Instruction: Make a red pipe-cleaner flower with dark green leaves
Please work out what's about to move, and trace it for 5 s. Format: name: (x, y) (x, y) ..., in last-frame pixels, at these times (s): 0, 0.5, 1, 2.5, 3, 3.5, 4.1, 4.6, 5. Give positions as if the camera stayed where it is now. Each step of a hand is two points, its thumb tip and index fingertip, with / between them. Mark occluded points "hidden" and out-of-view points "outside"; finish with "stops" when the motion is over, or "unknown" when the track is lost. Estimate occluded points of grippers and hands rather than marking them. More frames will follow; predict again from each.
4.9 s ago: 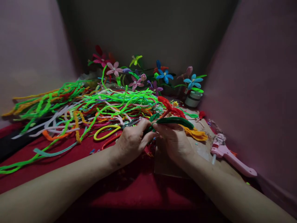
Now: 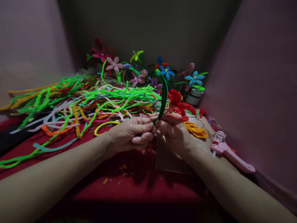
red pipe-cleaner flower with dark green leaf: (168, 108) (167, 110) (170, 111) (172, 110) (172, 113) (173, 109) stops
right hand: (156, 123)/(153, 117) (156, 122)/(152, 118) (158, 128)/(153, 122) (160, 128)/(154, 119) (159, 124)/(157, 120) (158, 126)/(153, 119) (157, 124)/(153, 120) (157, 126)/(153, 121) (159, 126)/(156, 120)

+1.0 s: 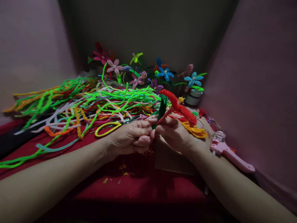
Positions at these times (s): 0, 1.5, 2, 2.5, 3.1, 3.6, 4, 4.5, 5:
left hand: (154, 131)/(153, 134) (154, 128)/(157, 133) (157, 130)/(156, 136) (157, 126)/(157, 131) (157, 131)/(157, 133) (157, 127)/(152, 135) (155, 128)/(155, 136) (158, 128)/(156, 128) (155, 127)/(154, 130)
right hand: (156, 128)/(151, 122) (159, 127)/(153, 119) (158, 124)/(156, 120) (156, 126)/(152, 119) (156, 124)/(152, 121) (156, 126)/(152, 121) (158, 126)/(155, 120) (158, 123)/(155, 122) (156, 122)/(155, 122)

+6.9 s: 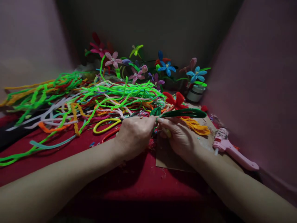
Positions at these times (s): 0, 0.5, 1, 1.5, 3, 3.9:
red pipe-cleaner flower with dark green leaf: (172, 110) (175, 107) (174, 108) (169, 104) (172, 106) (164, 102)
left hand: (154, 124)/(152, 129) (160, 123)/(161, 125) (158, 125)/(162, 124) (159, 121)/(159, 127) (161, 124)/(160, 130) (153, 121)/(154, 124)
right hand: (160, 120)/(158, 121) (160, 121)/(155, 116) (158, 118)/(153, 117) (160, 121)/(152, 112) (162, 120)/(153, 115) (155, 120)/(151, 116)

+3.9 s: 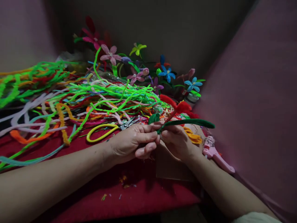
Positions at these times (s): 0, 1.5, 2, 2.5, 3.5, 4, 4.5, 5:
red pipe-cleaner flower with dark green leaf: (172, 116) (183, 108) (181, 110) (178, 109) (176, 110) (177, 110) (173, 112) (179, 108)
left hand: (159, 135)/(160, 138) (170, 125)/(173, 123) (167, 129)/(169, 129) (168, 126)/(164, 133) (164, 123)/(163, 130) (168, 130)/(164, 119) (160, 128)/(162, 129) (169, 124)/(169, 124)
right hand: (161, 134)/(157, 129) (170, 124)/(166, 120) (169, 123)/(166, 121) (167, 123)/(162, 119) (166, 125)/(163, 120) (164, 125)/(163, 121) (164, 125)/(162, 122) (166, 125)/(165, 123)

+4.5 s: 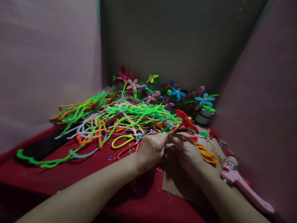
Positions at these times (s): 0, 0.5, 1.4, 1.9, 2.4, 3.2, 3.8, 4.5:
left hand: (168, 141)/(170, 142) (173, 137)/(174, 137) (172, 138)/(171, 143) (171, 140)/(170, 147) (173, 142)/(171, 148) (168, 140)/(167, 148) (173, 139)/(172, 148) (170, 138)/(165, 146)

